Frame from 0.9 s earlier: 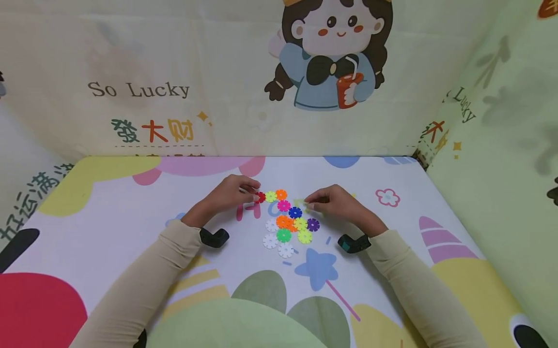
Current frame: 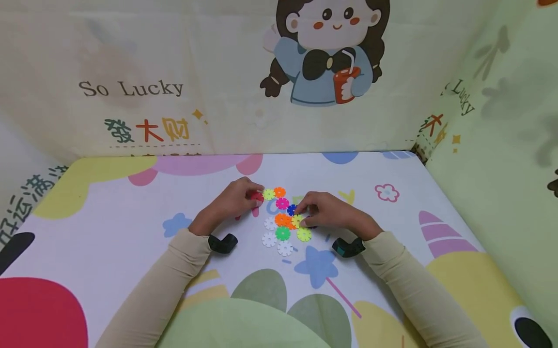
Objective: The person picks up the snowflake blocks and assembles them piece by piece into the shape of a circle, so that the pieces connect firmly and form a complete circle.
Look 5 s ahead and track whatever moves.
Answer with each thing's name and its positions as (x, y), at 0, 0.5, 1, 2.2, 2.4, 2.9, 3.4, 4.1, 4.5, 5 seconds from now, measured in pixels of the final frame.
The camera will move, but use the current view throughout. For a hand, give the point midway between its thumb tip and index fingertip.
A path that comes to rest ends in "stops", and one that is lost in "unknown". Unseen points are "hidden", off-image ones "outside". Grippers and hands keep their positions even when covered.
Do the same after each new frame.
red snowflake block: (258, 196) (260, 187) (269, 206) (280, 214) stops
yellow snowflake block: (297, 221) (298, 213) (299, 215) (293, 211) (293, 211) (293, 210) (290, 209) (289, 209) (291, 209) (283, 205)
left hand: (261, 198) (261, 188) (270, 202) (282, 210) stops
right hand: (298, 221) (299, 216) (301, 216) (295, 212) (294, 213) (295, 211) (293, 211) (292, 213) (294, 211) (310, 216)

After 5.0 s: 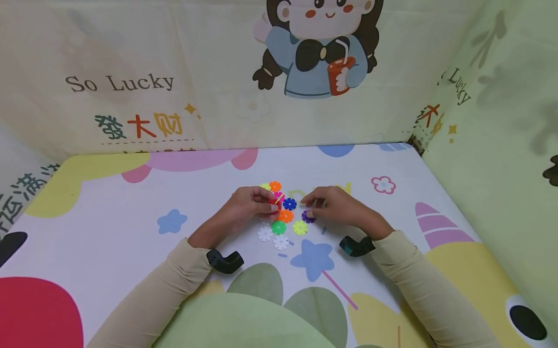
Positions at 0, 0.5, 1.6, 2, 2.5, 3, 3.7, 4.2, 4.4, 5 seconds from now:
red snowflake block: (276, 209) (275, 207) (278, 220) (281, 224) stops
yellow snowflake block: (278, 200) (276, 197) (282, 204) (287, 208) stops
purple snowflake block: (309, 217) (309, 215) (304, 204) (300, 200) (295, 201) (294, 202) stops
left hand: (275, 205) (278, 203) (284, 209) (289, 213) (293, 216) stops
right hand: (306, 211) (305, 219) (304, 204) (302, 198) (299, 198) (298, 197) (295, 199) stops

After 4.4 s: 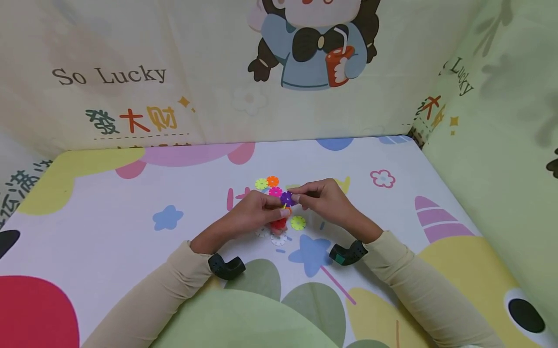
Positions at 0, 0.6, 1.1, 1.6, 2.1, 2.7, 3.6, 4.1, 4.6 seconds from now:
red snowflake block: (278, 222) (277, 223) (274, 220) (263, 212) (255, 208) (256, 212) (264, 216) (272, 223) (274, 228)
yellow snowflake block: (284, 207) (284, 206) (281, 203) (270, 200) (259, 197) (260, 202) (267, 205) (272, 210) (275, 215)
purple snowflake block: (287, 198) (287, 198) (286, 197) (268, 189) (265, 188) (269, 195) (271, 196) (276, 202) (280, 206)
yellow snowflake block: (298, 222) (298, 222) (298, 222) (298, 222) (297, 223) (298, 219) (299, 216) (296, 205) (293, 200)
left hand: (290, 214) (290, 214) (286, 208) (270, 189) (266, 183) (272, 191) (273, 195) (275, 201) (280, 210)
right hand: (290, 196) (290, 196) (290, 194) (292, 211) (294, 227) (295, 222) (298, 216) (297, 205) (297, 201)

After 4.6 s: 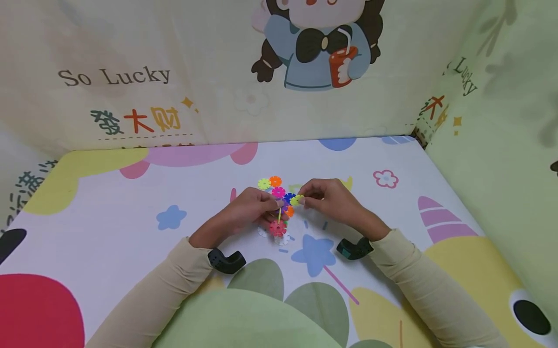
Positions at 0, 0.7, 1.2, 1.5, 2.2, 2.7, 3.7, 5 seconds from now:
red snowflake block: (277, 228) (277, 228) (270, 226) (270, 227) (268, 227) (266, 225) (275, 234) (286, 233)
yellow snowflake block: (279, 216) (279, 217) (276, 214) (274, 216) (273, 215) (272, 213) (273, 222) (276, 226)
yellow snowflake block: (296, 200) (294, 200) (293, 200) (291, 202) (289, 202) (289, 203) (280, 201) (265, 205)
left hand: (284, 210) (286, 210) (280, 208) (277, 210) (275, 211) (279, 207) (280, 204) (272, 212)
right hand: (300, 201) (298, 202) (297, 203) (295, 204) (295, 206) (294, 206) (295, 200) (289, 197)

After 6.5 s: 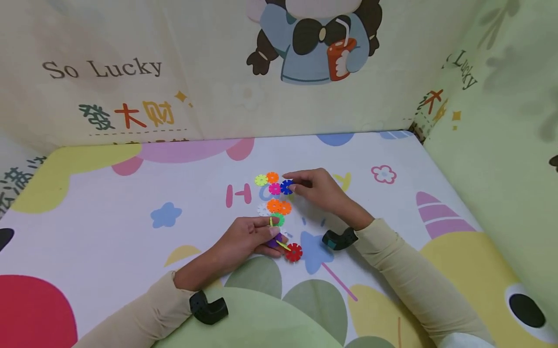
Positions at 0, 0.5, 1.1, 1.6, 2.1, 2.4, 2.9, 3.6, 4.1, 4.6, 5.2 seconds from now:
red snowflake block: (294, 252) (292, 254) (289, 258) (286, 258) (289, 258) (289, 255) (288, 253) (289, 253) (289, 254) (286, 259) (282, 261)
yellow snowflake block: (283, 246) (283, 247) (280, 248) (278, 248) (280, 249) (280, 247) (280, 245) (279, 246) (279, 247) (276, 250) (273, 252)
blue snowflake block: (287, 187) (279, 199) (273, 210) (272, 211) (273, 214) (272, 214) (271, 211) (268, 212) stops
left hand: (279, 229) (281, 232) (281, 232) (279, 234) (280, 234) (279, 232) (276, 230) (272, 221) stops
right hand: (287, 184) (277, 194) (273, 205) (273, 209) (273, 211) (274, 209) (274, 203) (280, 206) (281, 208) (285, 206) (287, 200)

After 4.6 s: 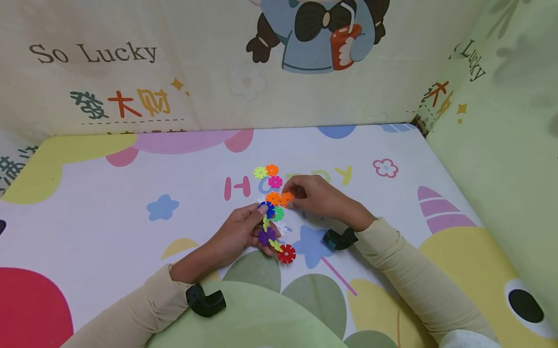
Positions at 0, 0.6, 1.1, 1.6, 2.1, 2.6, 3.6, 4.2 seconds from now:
orange snowflake block: (287, 199) (285, 193) (282, 191) (280, 196) (278, 198) (278, 201) (273, 200) (263, 203)
right hand: (285, 201) (287, 194) (284, 193) (281, 198) (280, 202) (278, 204) (277, 197) (272, 204)

